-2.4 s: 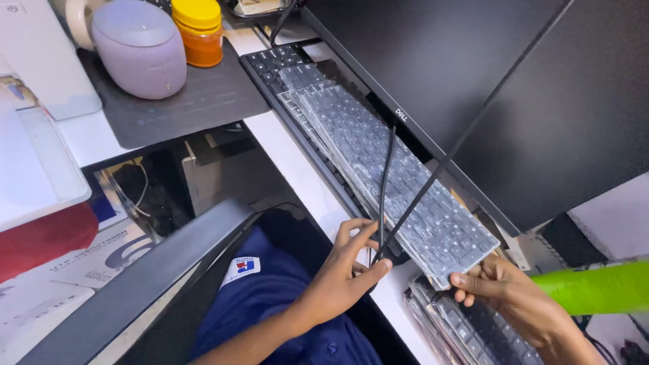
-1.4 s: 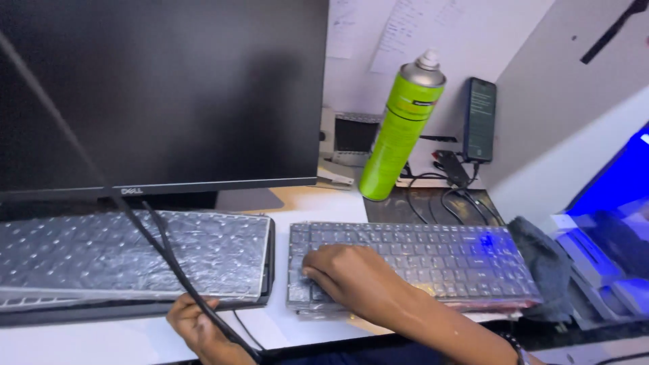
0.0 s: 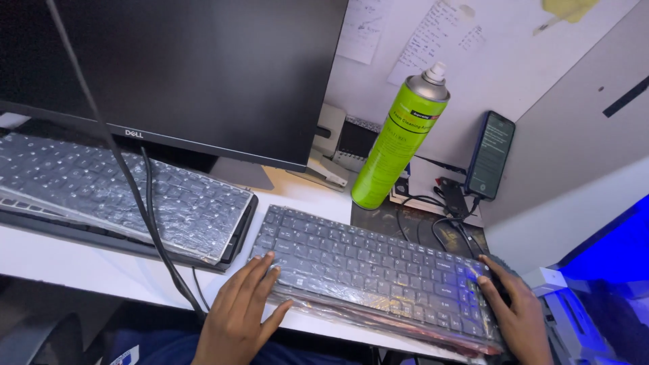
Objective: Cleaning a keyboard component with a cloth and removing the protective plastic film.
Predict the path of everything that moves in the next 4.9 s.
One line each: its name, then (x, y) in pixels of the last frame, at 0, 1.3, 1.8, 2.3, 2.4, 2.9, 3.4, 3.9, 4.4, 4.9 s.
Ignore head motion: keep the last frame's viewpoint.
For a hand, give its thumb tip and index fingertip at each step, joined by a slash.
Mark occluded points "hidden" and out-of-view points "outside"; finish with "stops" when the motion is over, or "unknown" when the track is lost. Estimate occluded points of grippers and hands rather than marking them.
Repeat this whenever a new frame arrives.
plastic-wrapped keyboard with silver back: (373, 272) (368, 321) (367, 317) (356, 301) (361, 295) (353, 281) (362, 277) (360, 277) (353, 278) (360, 275)
dark grey cloth: (515, 279) (515, 279) (509, 312) (533, 301) (582, 292) (434, 258) (309, 273) (345, 271) (457, 276) (283, 274)
left hand: (294, 302)/(278, 269) (280, 357)/(277, 356) outside/(308, 284) (299, 354)/(285, 284) (305, 346)/(293, 273) (306, 339)/(287, 270) (313, 332)/(282, 260) (308, 331)/(272, 259) (305, 333)/(267, 275) (305, 331)/(263, 261)
right hand: (483, 281)/(481, 256) (445, 362)/(425, 322) (534, 318)/(537, 316) (561, 312)/(579, 303) (616, 308)/(596, 320) (426, 272)/(442, 238) (296, 319)/(305, 268) (382, 331)/(352, 272) (457, 271)/(466, 257) (305, 315)/(279, 282)

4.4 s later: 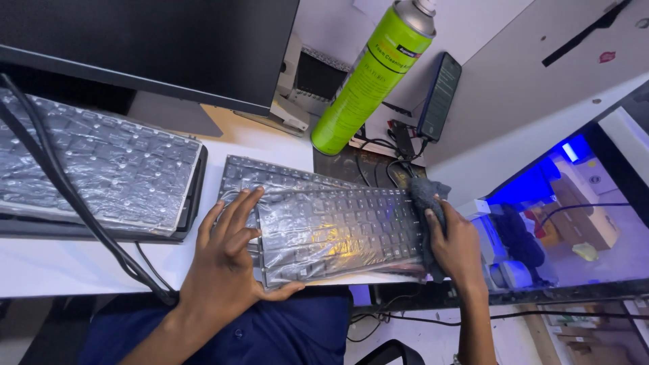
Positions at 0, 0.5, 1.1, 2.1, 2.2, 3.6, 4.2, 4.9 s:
plastic-wrapped keyboard with silver back: (350, 233) (360, 230) (366, 236) (376, 232) (375, 235) (336, 251) (376, 235) (362, 234)
dark grey cloth: (430, 218) (289, 242) (426, 232) (331, 239) (356, 225) (499, 306) (520, 241) (539, 221)
left hand: (304, 291)/(255, 241) (305, 290)/(254, 228) (306, 290)/(264, 230) (303, 287)/(275, 212) (306, 290)/(281, 215) (258, 223)/(231, 243) (290, 205)/(267, 161) (305, 287)/(283, 204)
right hand: (429, 213)/(434, 199) (310, 278)/(279, 249) (455, 263)/(439, 230) (347, 262)/(324, 248) (381, 239)/(360, 230) (533, 312)/(518, 299) (565, 254)/(551, 240) (510, 216)/(509, 201)

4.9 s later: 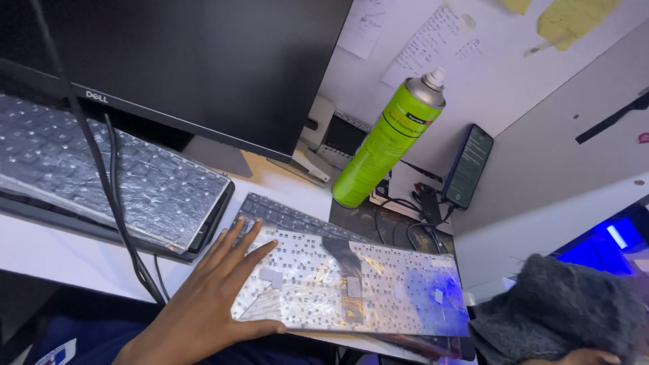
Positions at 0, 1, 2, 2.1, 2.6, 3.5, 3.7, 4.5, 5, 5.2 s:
plastic-wrapped keyboard with silver back: (350, 286) (351, 292) (341, 290) (345, 290) (344, 291) (355, 288) (353, 292) (344, 293) (343, 297) (341, 298)
dark grey cloth: (558, 309) (331, 252) (345, 262) (319, 257) (388, 264) (323, 262) (336, 298) outside (493, 334) (454, 240)
left hand: (283, 330)/(278, 242) (281, 336)/(273, 236) (281, 332)/(269, 238) (280, 332)/(266, 234) (284, 338)/(268, 238) (284, 335)/(269, 239) (284, 335)/(270, 242) (283, 344)/(290, 267) (283, 344)/(291, 293) (275, 347)/(288, 297)
right hand: (519, 297)/(525, 281) (336, 280)/(303, 252) (335, 278)/(324, 259) (303, 280)/(289, 260) (377, 278)/(373, 260) (298, 282)/(292, 259) (308, 315)/(300, 290) outside (504, 312)/(516, 294) (457, 225)/(464, 214)

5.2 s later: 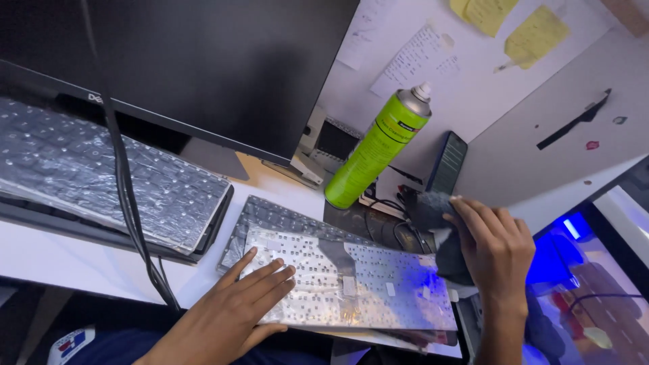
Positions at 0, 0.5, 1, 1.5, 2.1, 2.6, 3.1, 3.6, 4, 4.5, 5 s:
plastic-wrapped keyboard with silver back: (347, 282) (346, 281) (352, 281) (356, 278) (361, 281) (365, 281) (373, 278) stops
dark grey cloth: (441, 228) (392, 218) stops
left hand: (287, 330)/(298, 283) (285, 333)/(292, 275) (264, 299)/(260, 285) (288, 290)/(265, 284) (290, 276)/(272, 284) (292, 274)/(279, 276) (298, 271)/(291, 275) (296, 271)/(290, 268) (301, 273)/(289, 268) (305, 275)/(287, 270) (300, 271)/(289, 282)
right hand: (447, 213)/(453, 203) (389, 269)/(387, 247) (310, 325)/(301, 312) (309, 335)/(302, 313) (317, 340)/(305, 314) (314, 316)/(308, 301) (318, 296)/(304, 266) (319, 281)/(304, 252) (320, 279)/(305, 251) (322, 283)/(308, 253) (320, 285)/(306, 256)

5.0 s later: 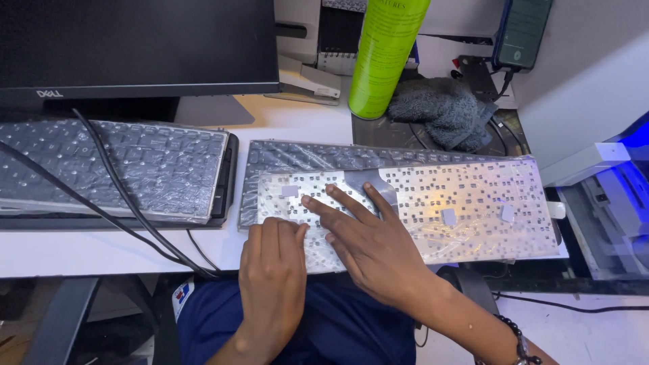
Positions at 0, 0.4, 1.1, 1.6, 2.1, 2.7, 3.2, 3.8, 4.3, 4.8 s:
plastic-wrapped keyboard with silver back: (404, 215) (403, 215) (402, 214) (397, 215) (387, 219) (370, 220) (369, 220) (372, 218) (372, 219) (367, 225)
left hand: (305, 225)/(296, 239) (305, 225)/(299, 238) (312, 235)/(302, 243) (324, 264)/(297, 241) (299, 261)/(258, 240) (338, 234)/(318, 197) (366, 238)/(344, 221) (367, 228)/(353, 223) (387, 254)/(360, 229) (400, 245)/(395, 234)
right hand: (331, 236)/(305, 206) (331, 233)/(309, 213) (329, 230)/(305, 200) (346, 231)/(323, 195) (400, 215)/(391, 191) (376, 251)/(377, 226) (378, 245)/(374, 226) (397, 224)/(367, 201) (442, 226)/(405, 195) (405, 294)/(428, 279)

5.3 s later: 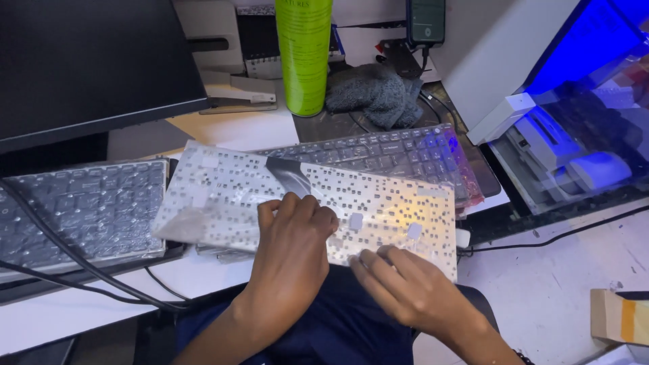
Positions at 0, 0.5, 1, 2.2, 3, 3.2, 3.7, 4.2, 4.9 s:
plastic-wrapped keyboard with silver back: (309, 211) (296, 207) (292, 209) (293, 207) (297, 204) stops
left hand: (309, 237)/(329, 233) (336, 228)/(315, 231) (334, 220)/(319, 231) (349, 228)/(322, 218) (331, 238)/(329, 229) (320, 233)/(328, 233) (316, 227)/(328, 237) (333, 215)/(328, 232) (329, 205)/(326, 214)
right hand: (367, 266)/(354, 260) (314, 284)/(319, 269) (372, 217)/(328, 187) (361, 222)/(342, 197) (367, 221)/(348, 196) (365, 220)/(346, 197) (365, 219)/(350, 195) (365, 221)/(349, 195) (363, 221)/(343, 199)

